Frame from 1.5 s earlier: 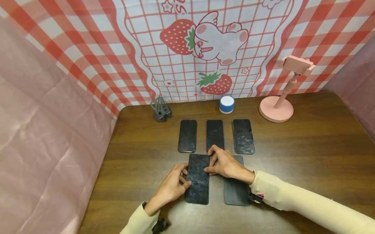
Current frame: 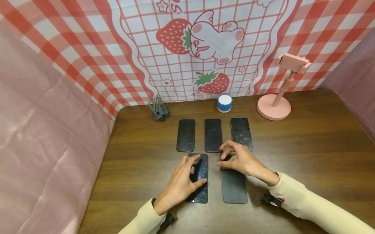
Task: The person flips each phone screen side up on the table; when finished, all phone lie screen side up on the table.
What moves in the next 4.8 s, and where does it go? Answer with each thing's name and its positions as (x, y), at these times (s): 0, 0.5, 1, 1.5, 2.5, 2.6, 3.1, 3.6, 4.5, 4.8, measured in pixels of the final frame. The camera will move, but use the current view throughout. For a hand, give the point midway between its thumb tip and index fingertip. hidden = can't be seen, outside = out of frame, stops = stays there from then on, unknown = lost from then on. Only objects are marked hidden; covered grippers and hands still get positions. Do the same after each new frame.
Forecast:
left hand: (203, 167) (223, 169) (236, 178) (242, 185) (244, 188) (243, 188) (243, 187) (245, 186) (241, 182) (237, 179)
right hand: (219, 156) (232, 158) (239, 158) (238, 158) (238, 158) (238, 158) (238, 157) (239, 156) (235, 158) (235, 160)

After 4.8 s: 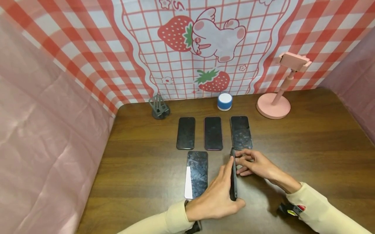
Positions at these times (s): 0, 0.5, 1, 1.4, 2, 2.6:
left hand: (237, 177) (230, 174) (226, 173) stops

